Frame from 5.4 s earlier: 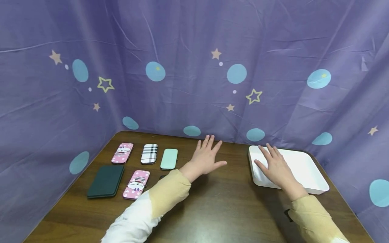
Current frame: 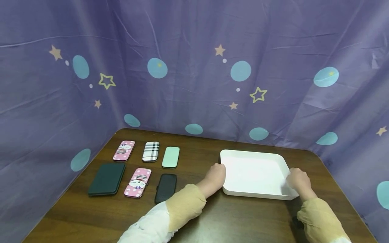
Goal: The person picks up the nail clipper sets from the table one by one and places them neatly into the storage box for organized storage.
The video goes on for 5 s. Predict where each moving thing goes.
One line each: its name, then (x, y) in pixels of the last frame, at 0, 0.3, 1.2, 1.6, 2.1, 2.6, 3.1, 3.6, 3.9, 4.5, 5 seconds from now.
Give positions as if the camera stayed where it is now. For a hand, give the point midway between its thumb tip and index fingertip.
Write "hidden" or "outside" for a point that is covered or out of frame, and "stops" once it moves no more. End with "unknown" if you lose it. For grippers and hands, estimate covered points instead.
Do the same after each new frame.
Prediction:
white rectangular tray: (256, 174) (253, 175) (240, 178) (234, 179) (229, 181) (225, 181) (220, 182) (219, 183) stops
left hand: (217, 172) (213, 173) (200, 177) (194, 179) (188, 181) (183, 181) (179, 181) (177, 181) stops
right hand: (287, 175) (284, 177) (271, 181) (265, 182) (261, 183) (256, 184) (253, 186) (250, 187) (248, 185) (243, 163) (239, 167)

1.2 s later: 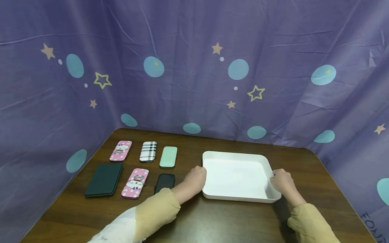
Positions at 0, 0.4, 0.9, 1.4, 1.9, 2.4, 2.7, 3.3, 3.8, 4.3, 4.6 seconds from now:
white rectangular tray: (238, 177) (232, 178) (227, 180) (223, 180) (219, 181) (217, 183) stops
left hand: (198, 177) (192, 179) (186, 181) (181, 181) (177, 181) (174, 181) (174, 182) (173, 182) (173, 182) (174, 178) (169, 172)
right hand: (269, 180) (264, 181) (259, 182) (255, 183) (251, 185) (248, 186) (247, 184) (241, 162) (237, 166) stops

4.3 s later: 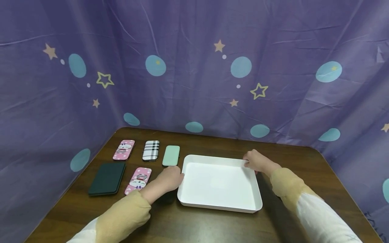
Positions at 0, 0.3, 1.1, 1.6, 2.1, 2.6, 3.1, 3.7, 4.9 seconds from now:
black nail clipper case: (168, 196) (168, 196) (168, 196) (168, 196) (169, 188) (168, 187) (169, 176) (178, 165) (219, 165)
left hand: (177, 177) (171, 172) (169, 175) (167, 176) (164, 175) (165, 175) (163, 163) (174, 154) (212, 153)

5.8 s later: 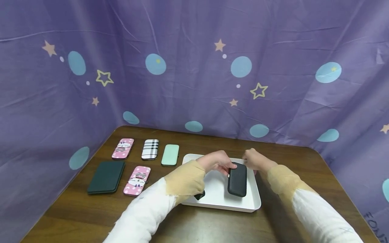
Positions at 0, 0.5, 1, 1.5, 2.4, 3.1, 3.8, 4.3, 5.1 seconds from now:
black nail clipper case: (237, 180) (243, 187) stops
left hand: (230, 168) (236, 176) (236, 179) (236, 177) (233, 178) (233, 180) (233, 181) (232, 180) (231, 161)

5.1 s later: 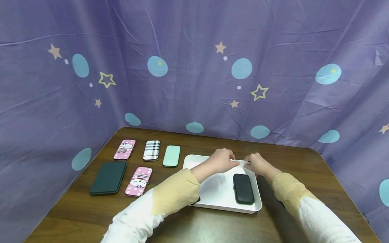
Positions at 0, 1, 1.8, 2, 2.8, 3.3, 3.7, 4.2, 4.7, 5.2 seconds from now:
left hand: (232, 161) (196, 169) (158, 168) (151, 169) (137, 174) (136, 176) stops

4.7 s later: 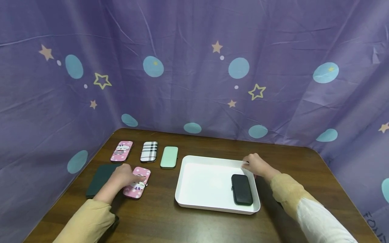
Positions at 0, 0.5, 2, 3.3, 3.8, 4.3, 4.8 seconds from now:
pink cartoon nail clipper case: (137, 182) (136, 182) (147, 173) (167, 156) (180, 155) (190, 153) (200, 154)
left hand: (132, 179) (131, 178) (142, 167) (162, 150) (175, 148) (185, 147) (196, 148)

